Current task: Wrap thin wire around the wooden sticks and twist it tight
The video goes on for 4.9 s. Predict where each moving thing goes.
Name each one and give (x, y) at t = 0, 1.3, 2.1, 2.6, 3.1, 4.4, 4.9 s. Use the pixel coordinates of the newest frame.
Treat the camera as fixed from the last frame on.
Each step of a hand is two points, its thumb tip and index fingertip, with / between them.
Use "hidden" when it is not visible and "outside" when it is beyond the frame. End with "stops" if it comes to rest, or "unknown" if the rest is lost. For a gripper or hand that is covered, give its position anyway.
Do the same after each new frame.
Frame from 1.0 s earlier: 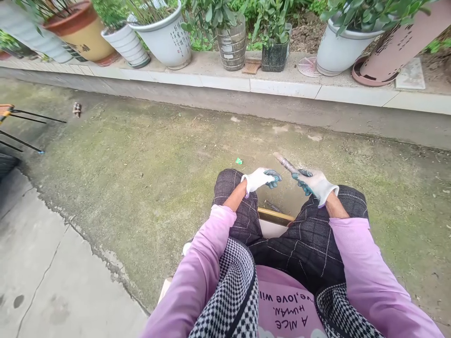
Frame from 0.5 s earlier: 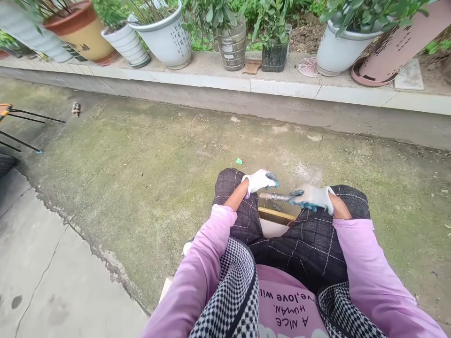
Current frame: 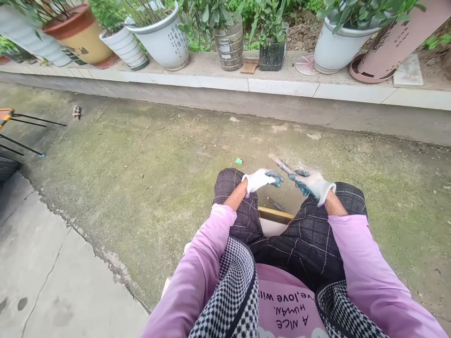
thick wooden stick wrapped with wire: (289, 170) (307, 157) (295, 170) (289, 176) hidden (281, 193) (292, 173)
left hand: (280, 183)/(282, 183) (278, 152)/(281, 152) (272, 177)/(272, 177) (277, 178)/(277, 178) (281, 181)/(282, 181) (276, 179)/(276, 180) (276, 179)/(277, 180)
right hand: (285, 174)/(289, 179) (309, 168)/(302, 168) unknown

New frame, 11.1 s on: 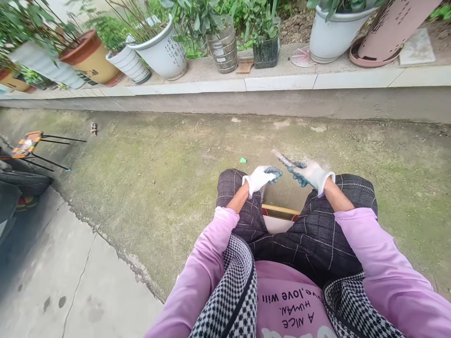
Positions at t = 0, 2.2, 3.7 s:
thick wooden stick wrapped with wire: (290, 165) (284, 173) (276, 168)
left hand: (279, 177)/(281, 176) (279, 177)/(277, 178) (273, 160)/(271, 162)
right hand: (285, 166)/(287, 168) (278, 175)/(283, 176) (291, 175)/(293, 159)

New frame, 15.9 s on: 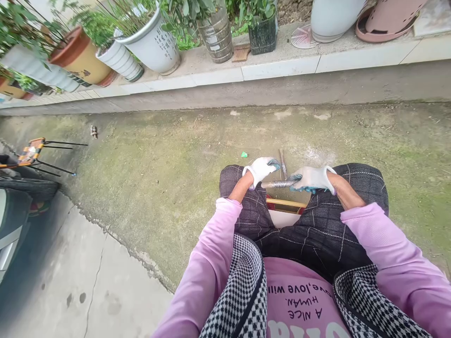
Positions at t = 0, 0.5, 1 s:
thick wooden stick wrapped with wire: (285, 184) (296, 155) (290, 162)
right hand: (288, 192)/(292, 189) (290, 164)/(291, 163) (288, 172)/(292, 171)

